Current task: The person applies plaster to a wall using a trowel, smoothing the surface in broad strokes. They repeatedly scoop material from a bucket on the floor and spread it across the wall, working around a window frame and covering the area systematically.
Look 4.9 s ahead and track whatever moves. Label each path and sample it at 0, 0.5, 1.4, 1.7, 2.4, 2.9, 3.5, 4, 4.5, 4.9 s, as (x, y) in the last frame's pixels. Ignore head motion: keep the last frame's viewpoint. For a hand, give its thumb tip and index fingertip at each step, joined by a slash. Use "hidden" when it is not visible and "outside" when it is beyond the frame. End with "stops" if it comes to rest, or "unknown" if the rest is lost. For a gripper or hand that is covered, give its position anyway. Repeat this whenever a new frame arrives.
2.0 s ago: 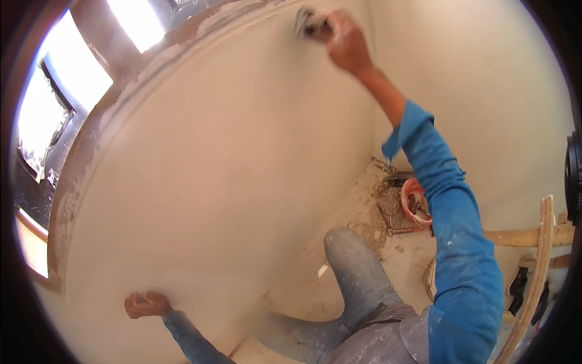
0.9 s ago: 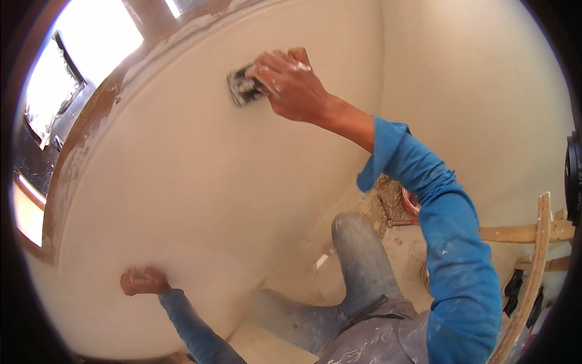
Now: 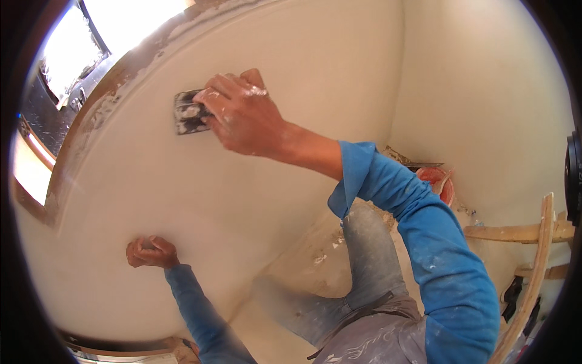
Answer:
small black plaster-stained trowel: (194, 112) (174, 66) (280, 17) (385, 11) outside (394, 8) (394, 3) (399, 40) (329, 132) (316, 157)
left hand: (149, 237)/(141, 238) (147, 238)/(139, 236) (143, 243)/(134, 241) stops
right hand: (214, 113)/(210, 96) (185, 87)/(192, 64) (287, 35)/(298, 20) (383, 6)/(390, 9) (391, 0)/(397, 4) (395, 1)/(401, 7) outside (399, 36)/(404, 30) (340, 136)/(333, 126) (334, 64)/(338, 50)

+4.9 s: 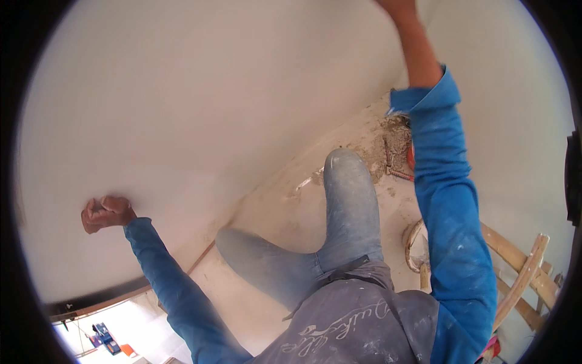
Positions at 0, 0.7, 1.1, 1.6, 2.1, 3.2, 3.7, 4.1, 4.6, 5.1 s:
small black plaster-stained trowel: (304, 87) (270, 134) (254, 157) (283, 114) (428, 160) (435, 163) (398, 8) (341, 80) (316, 96) (342, 73)
left hand: (102, 200)/(94, 201) (108, 192)/(97, 195) (107, 188)/(98, 193) (101, 186)/(94, 193) (105, 191)/(92, 195) (108, 200)/(93, 207) (99, 213)/(86, 222) (100, 208)/(86, 217) (106, 204)/(91, 212) (110, 201)/(94, 208)
right hand: outside (187, 92)/(180, 65) (267, 152)/(253, 150) (300, 113)/(295, 102) (427, 162)/(436, 161) (437, 165)/(443, 162) (403, 31)/(410, 19) (347, 82)/(345, 67) (326, 93)/(321, 79) (352, 70)/(347, 55)

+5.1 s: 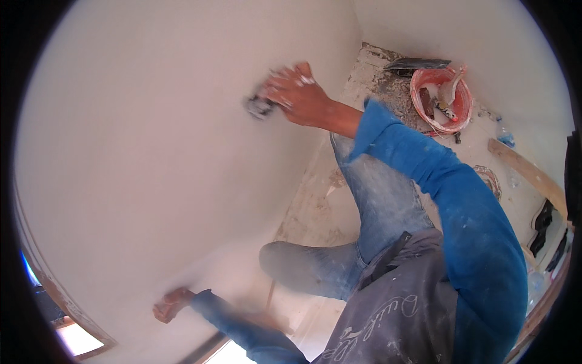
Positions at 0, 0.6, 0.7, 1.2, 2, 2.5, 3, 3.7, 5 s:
small black plaster-stained trowel: (261, 103) (283, 137) (271, 101) (280, 145) (288, 94) hidden hidden (275, 210) (272, 203)
left hand: (163, 297)/(156, 306) (160, 295)/(155, 304) (160, 295)/(155, 305) (161, 297)/(157, 307) (271, 221)/(267, 220) (299, 234)/(300, 225) (296, 261)/(292, 256) (301, 240)/(300, 236) (299, 230)/(297, 225)
right hand: (271, 89)/(251, 80) (292, 133)/(279, 122) (286, 99)/(277, 86) (288, 141)/(272, 134) (302, 95)/(288, 92) (306, 81)/(309, 69) (294, 100)/(294, 84) (284, 208)/(271, 213) (284, 198)/(271, 205)

